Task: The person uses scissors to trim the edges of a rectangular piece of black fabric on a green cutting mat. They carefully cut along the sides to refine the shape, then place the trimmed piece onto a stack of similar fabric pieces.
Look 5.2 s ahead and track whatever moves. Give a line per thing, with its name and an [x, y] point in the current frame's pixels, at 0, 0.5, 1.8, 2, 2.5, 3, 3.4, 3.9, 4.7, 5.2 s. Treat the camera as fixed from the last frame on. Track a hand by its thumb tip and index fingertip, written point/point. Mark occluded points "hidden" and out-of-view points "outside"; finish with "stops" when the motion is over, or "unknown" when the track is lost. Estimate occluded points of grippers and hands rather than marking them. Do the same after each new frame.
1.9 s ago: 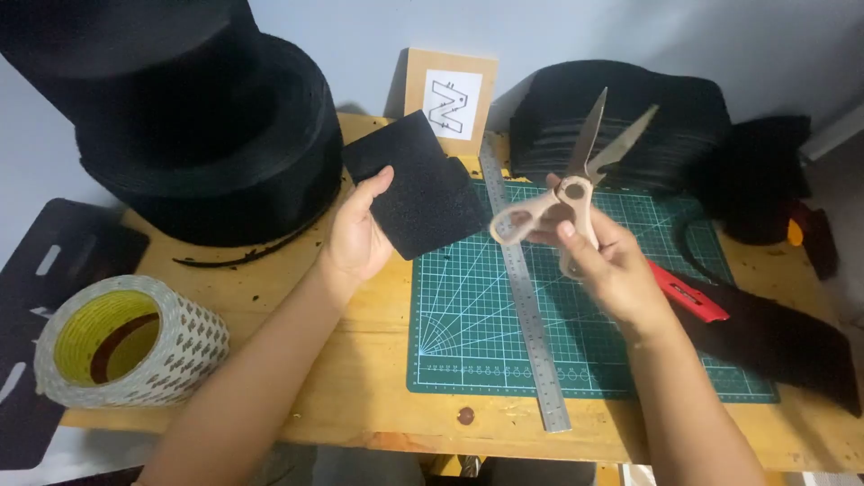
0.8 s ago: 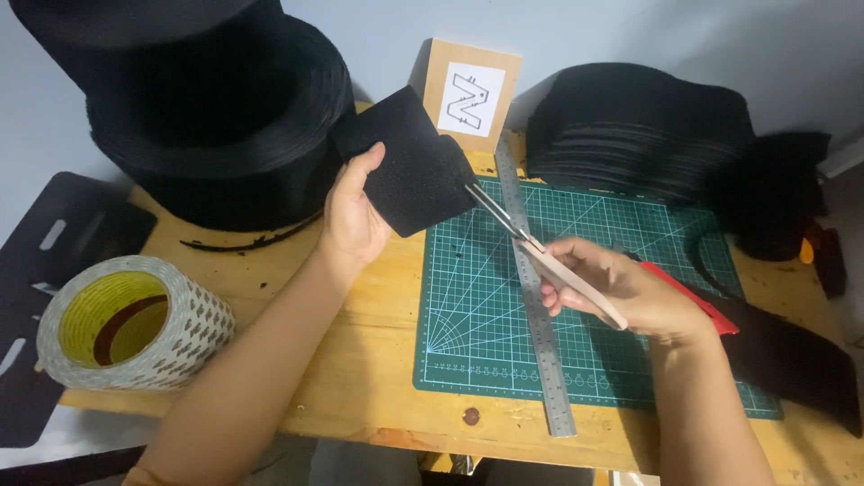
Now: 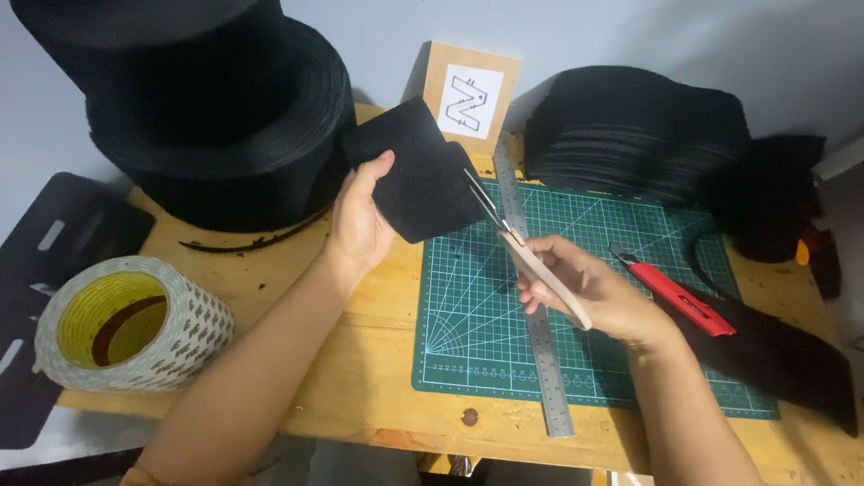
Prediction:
beige-handled scissors: [510, 236] [499, 225] stops
rectangular black fabric piece: [417, 171] [431, 189] [439, 199] [439, 196] [443, 197] [442, 199] [446, 201] stops
left hand: [388, 149]/[399, 141] [410, 165]/[417, 154] [448, 204]/[448, 173] [445, 201]/[446, 175] [451, 205]/[455, 178] [450, 206]/[455, 187] [456, 212]/[461, 193] stops
right hand: [531, 292]/[513, 261] [513, 282]/[499, 252] [513, 276]/[496, 255] [513, 277]/[496, 254] [513, 275]/[493, 259] [513, 273]/[492, 260] [513, 273]/[493, 260] [521, 274]/[499, 263] [520, 278]/[498, 264] [518, 277]/[495, 258]

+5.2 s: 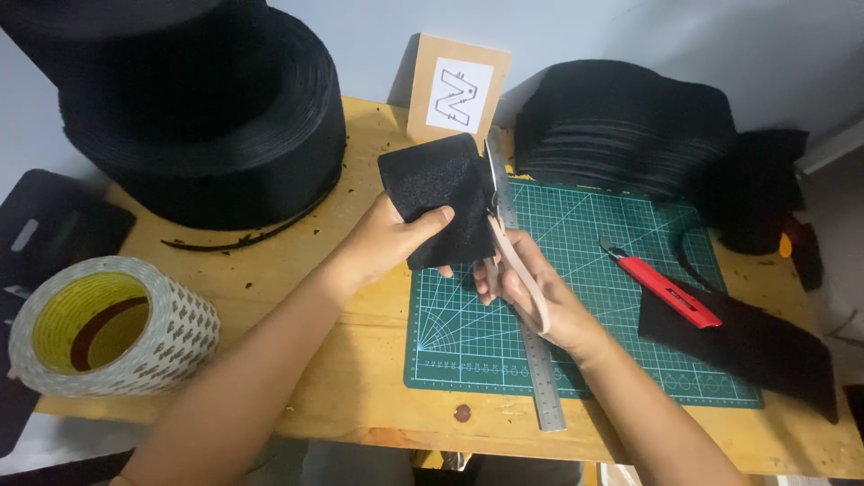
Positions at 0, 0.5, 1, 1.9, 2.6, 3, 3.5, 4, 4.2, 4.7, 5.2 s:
left hand: [446, 210]/[452, 193] [448, 210]/[456, 193] [440, 208]/[450, 195] [442, 207]/[456, 198] [442, 208]/[455, 204] [446, 212]/[459, 209] [447, 213]/[459, 213] [444, 204]/[457, 203] [444, 207]/[457, 206] [447, 210]/[456, 207] [452, 196]/[463, 204]

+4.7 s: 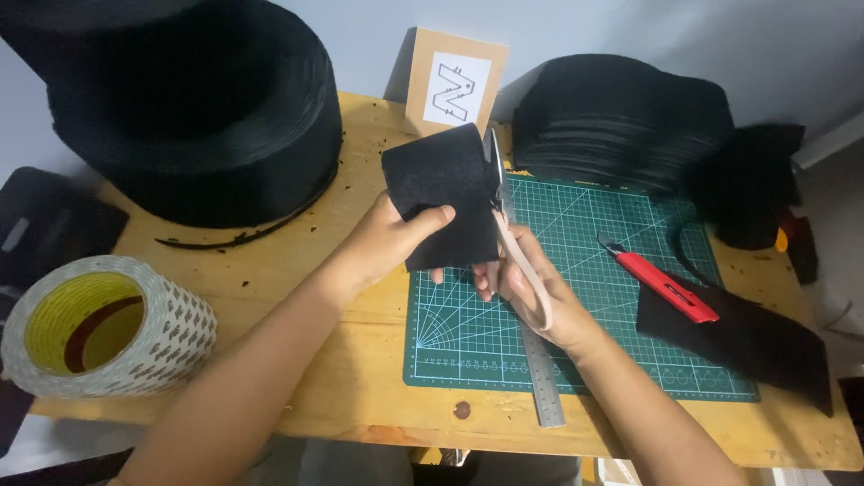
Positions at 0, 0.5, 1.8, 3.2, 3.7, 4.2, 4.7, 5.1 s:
left hand: [445, 207]/[454, 203] [450, 192]/[461, 200] [456, 184]/[445, 167] [455, 190]/[449, 176] stops

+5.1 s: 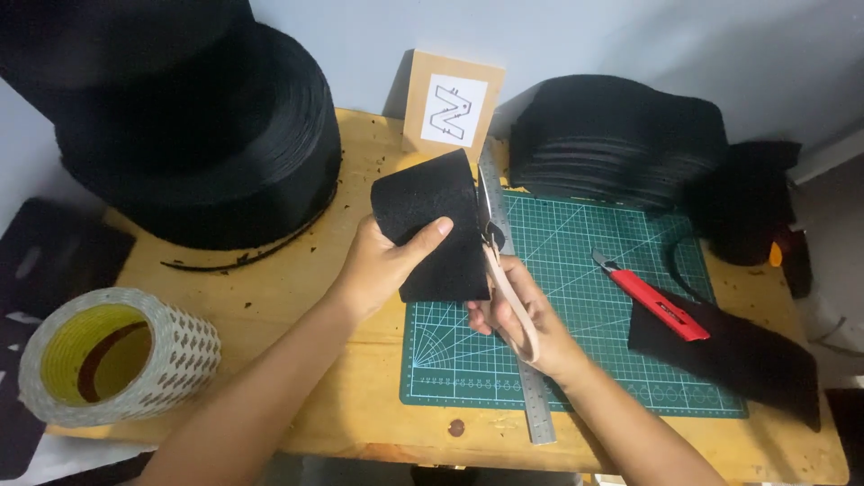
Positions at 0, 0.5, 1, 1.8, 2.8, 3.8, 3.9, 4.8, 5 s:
rectangular black fabric piece: [433, 227] [441, 233] [432, 231] [434, 244] [444, 247] stops
thin black fabric strip: [497, 236] [526, 216] [516, 202] [513, 241] [525, 228] [524, 228] [512, 247] [526, 233] [526, 220]
left hand: [444, 223]/[437, 204] [450, 231]/[441, 200] [437, 224]/[431, 198] [448, 220]/[441, 197] [451, 225]/[448, 217] [455, 230]/[453, 223] [448, 234]/[446, 227] [453, 229]/[452, 220] [457, 230]/[456, 221]
right hand: [504, 307]/[480, 282] [535, 304]/[486, 276] [515, 309]/[483, 282] [485, 310]/[481, 261] [475, 310]/[478, 267] [474, 309]/[481, 259] stops

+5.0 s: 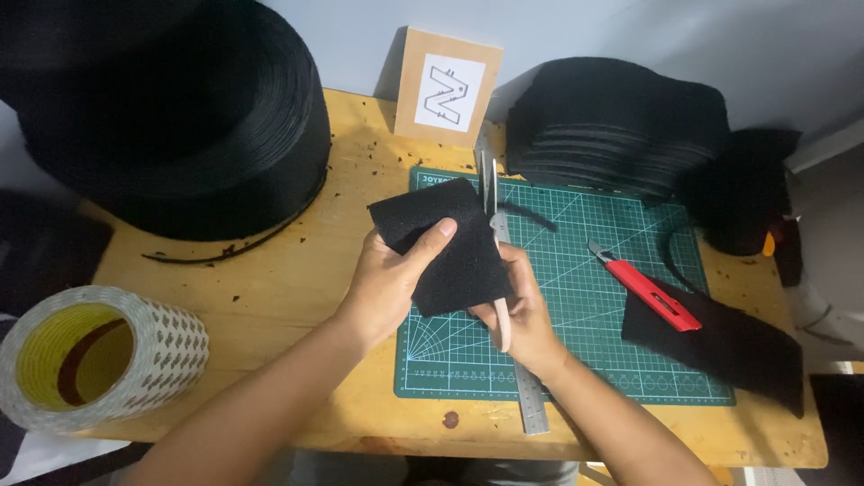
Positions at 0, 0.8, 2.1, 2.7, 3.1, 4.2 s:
beige-handled scissors: [494, 229] [578, 227] [629, 236] stops
rectangular black fabric piece: [444, 246] [425, 225] [453, 244] [430, 265] [395, 272] [404, 282]
thin black fabric strip: [527, 216] [501, 202] [501, 202] [501, 202] [474, 209] hidden
left hand: [455, 226]/[453, 215] [436, 210]/[420, 185] [441, 232]/[423, 210] [405, 184]/[407, 149] [403, 186]/[410, 165] [401, 200]/[411, 166]
right hand: [470, 300]/[485, 255] [590, 268]/[599, 232] [492, 282]/[495, 291] [472, 299]/[493, 327] [494, 255]/[483, 215] [703, 228]/[714, 221]

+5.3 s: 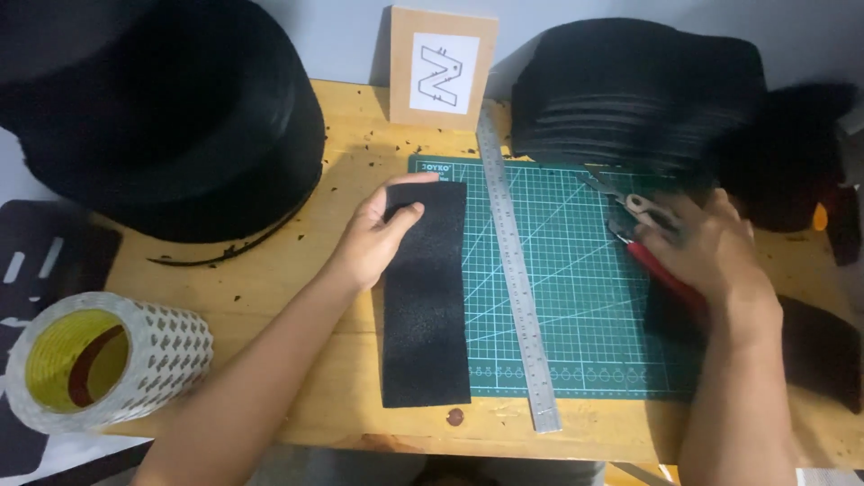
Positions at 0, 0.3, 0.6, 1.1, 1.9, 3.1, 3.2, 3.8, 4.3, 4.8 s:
beige-handled scissors: [639, 207] [638, 205] [654, 208] [631, 186] [569, 208] [502, 244] [500, 244] [496, 245] [490, 247] [490, 248]
rectangular black fabric piece: [425, 293] [423, 294] [421, 297] [432, 296] [430, 303] [438, 310] stops
left hand: [417, 205]/[434, 181] [415, 206]/[431, 183] [420, 204]/[432, 188] [419, 205]/[417, 194] [433, 207]/[433, 199] [447, 218]/[438, 205] [448, 220]/[437, 206] [448, 220]/[439, 207] [453, 226]/[432, 212] [457, 227]/[443, 217]
right hand: [643, 229]/[655, 197] [646, 227]/[649, 197] [666, 232]/[671, 196] [645, 210]/[628, 203] [594, 253]/[547, 212] [501, 298]/[512, 239] [499, 297]/[510, 238] [496, 290]/[504, 239] [495, 292]/[502, 242] [489, 293]/[499, 238]

